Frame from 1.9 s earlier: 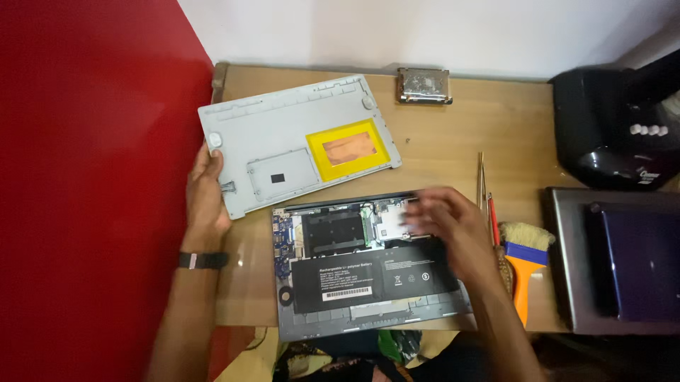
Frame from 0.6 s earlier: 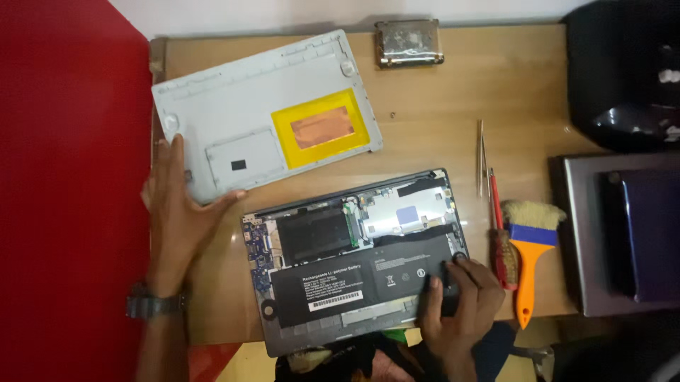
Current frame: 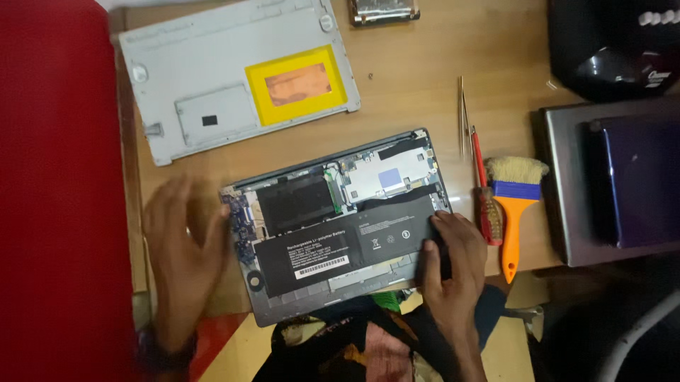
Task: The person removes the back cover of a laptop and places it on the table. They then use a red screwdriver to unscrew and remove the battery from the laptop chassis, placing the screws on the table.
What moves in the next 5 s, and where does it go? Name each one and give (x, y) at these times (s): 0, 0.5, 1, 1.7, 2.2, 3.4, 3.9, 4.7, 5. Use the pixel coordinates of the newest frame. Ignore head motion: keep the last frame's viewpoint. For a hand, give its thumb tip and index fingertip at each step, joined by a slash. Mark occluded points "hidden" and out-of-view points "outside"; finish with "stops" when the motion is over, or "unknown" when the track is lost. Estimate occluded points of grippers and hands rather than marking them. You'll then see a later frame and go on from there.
left hand: (223, 214)/(190, 180) (283, 299)/(257, 243) (282, 306)/(248, 244) (274, 297)/(250, 260) (250, 295)/(256, 264) (265, 273)/(254, 249) (267, 266)/(255, 245) (269, 264)/(256, 241) (260, 267)/(240, 245)
right hand: (435, 247)/(435, 226) (413, 264)/(429, 220) (416, 258)/(434, 227) (424, 253)/(426, 229) (442, 250)/(430, 232) (452, 249)/(448, 237) (433, 197)/(428, 186) (437, 182)/(429, 187) (462, 175)/(447, 179)

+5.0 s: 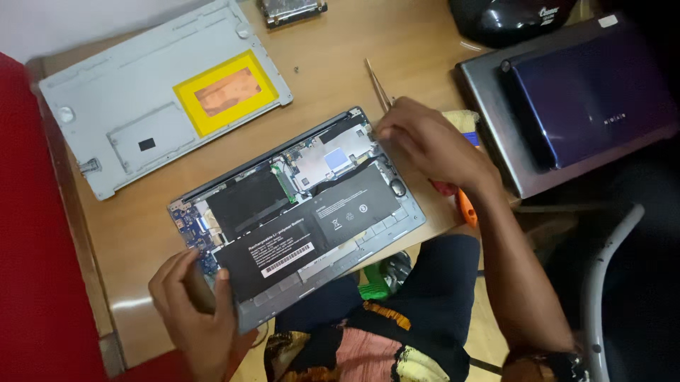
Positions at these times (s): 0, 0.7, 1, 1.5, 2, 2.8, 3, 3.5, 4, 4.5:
red screwdriver: (440, 185) (426, 134) (454, 158) (475, 174) (502, 168) (512, 199) (505, 199) (421, 237) (393, 254) (372, 282)
metal tweezers: (378, 85) (378, 85) (390, 109) (447, 179) (434, 196) (420, 193) (408, 158) (384, 118) stops
left hand: (220, 274)/(194, 257) (388, 216)/(385, 172) (376, 201)/(385, 165) (378, 212)/(378, 179) (421, 212)/(433, 209) (415, 189)/(416, 185) (405, 155)/(401, 150) (414, 225)/(417, 227) (385, 264)/(393, 275) (372, 281)/(383, 292)
right hand: (393, 136)/(381, 143) (429, 171)/(430, 158) (456, 172)/(453, 148) (503, 183)/(488, 173) (530, 190)/(518, 175) (539, 228)/(526, 210) (534, 227)/(516, 209) (426, 267)/(418, 253) (405, 229)/(400, 231) (380, 238)/(366, 237)

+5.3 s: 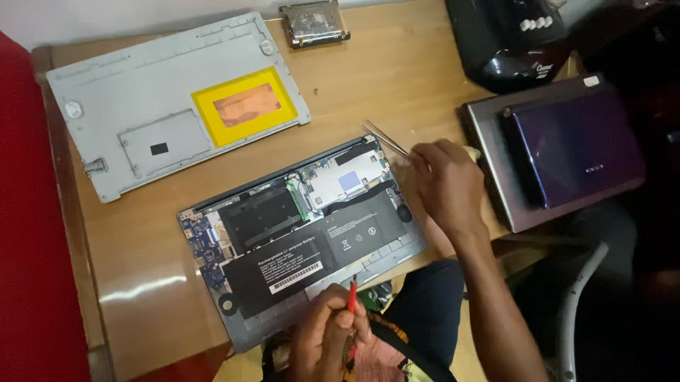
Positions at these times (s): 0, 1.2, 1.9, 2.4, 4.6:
red screwdriver: (351, 316) (314, 317) (360, 346) (361, 363) (218, 337)
metal tweezers: (388, 140) (400, 82) hidden hidden hidden
left hand: (349, 313)/(362, 326) (311, 319)/(332, 322) (350, 334)/(358, 332) (321, 336)/(333, 334) (273, 330)/(237, 316)
right hand: (420, 160)/(415, 158) (418, 103)/(417, 104) outside/(374, 332) (379, 381)/(362, 354) (285, 325)/(309, 310)

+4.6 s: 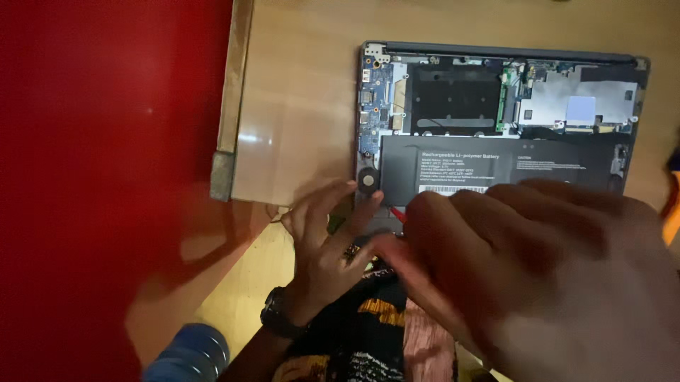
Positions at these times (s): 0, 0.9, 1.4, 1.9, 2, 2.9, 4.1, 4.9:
red screwdriver: (404, 218) hidden hidden hidden hidden (431, 242) hidden (515, 234)
left hand: (387, 234)/(378, 203) (392, 228)/(394, 206) (419, 237)/(407, 196) (435, 292)/(429, 190) (437, 241)/(429, 198) (482, 290)/(455, 238) (453, 253)/(474, 216) (398, 207)/(408, 189)
right hand: (532, 250)/(581, 250) (354, 271)/(417, 169) (349, 298)/(377, 182) (359, 289)/(400, 180) (409, 247)/(422, 170) (439, 287)/(481, 214) (474, 270)/(425, 224) (565, 266)/(527, 229)

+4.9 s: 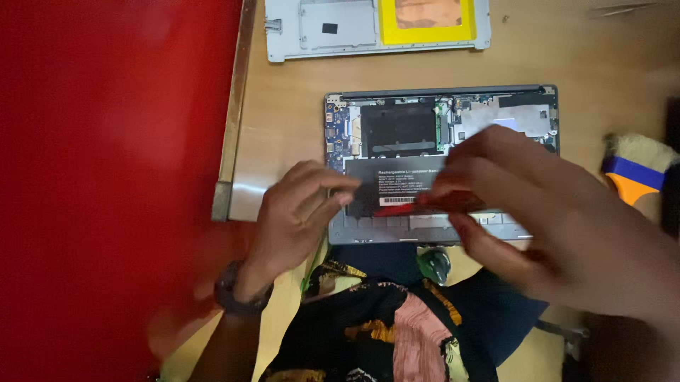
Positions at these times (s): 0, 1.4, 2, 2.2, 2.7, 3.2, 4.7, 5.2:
red screwdriver: (420, 206) (639, 326) (670, 350) (658, 343) (643, 348) (643, 361) (601, 217) (659, 284)
orange-handled paintbrush: (633, 183) (633, 183) (633, 183) (639, 191) outside outside hidden hidden
left hand: (351, 204)/(358, 190) (590, 127)/(597, 135) (610, 143)/(669, 143) (616, 156)/(623, 151) outside outside (347, 164)/(333, 135) (507, 281)/(501, 237)
right hand: (456, 226)/(427, 202) (670, 370)/outside outside outside outside/(671, 379) outside (643, 255)/(637, 236) outside

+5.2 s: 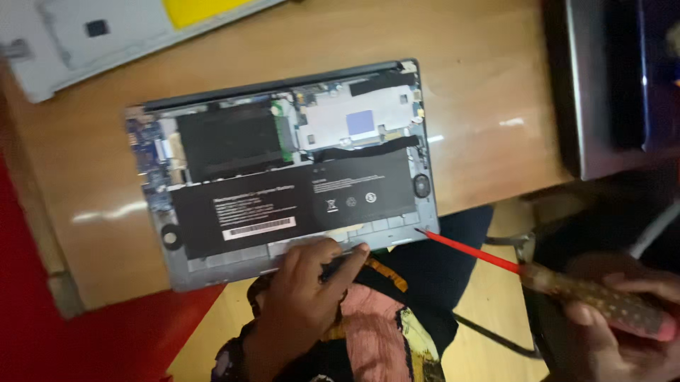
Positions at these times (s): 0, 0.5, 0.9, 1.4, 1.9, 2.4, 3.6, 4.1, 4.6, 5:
opened laptop with black battery: (287, 175) (274, 176) (273, 177) (274, 176) (274, 174) (278, 176) (432, 172) stops
red screwdriver: (528, 273) (506, 258) (508, 255) (512, 233) (469, 248) (443, 236) hidden hidden hidden hidden
left hand: (368, 305)/(364, 252) (355, 267)/(361, 249) (357, 266)/(359, 249) (354, 267)/(359, 249) (354, 268)/(360, 250) (348, 278)/(362, 251) (396, 289)/(402, 261) (319, 256)/(326, 239) (304, 235)/(314, 221) (293, 227)/(305, 217)
right hand: (572, 297)/(609, 290) (533, 282)/(586, 269) (533, 274)/(585, 261) (530, 251)/(581, 228) (475, 297)/(485, 243) (459, 260)/(474, 228) (468, 231)/(487, 193) (489, 221)/(499, 217) (485, 276)/(491, 247) (457, 279)/(479, 200)

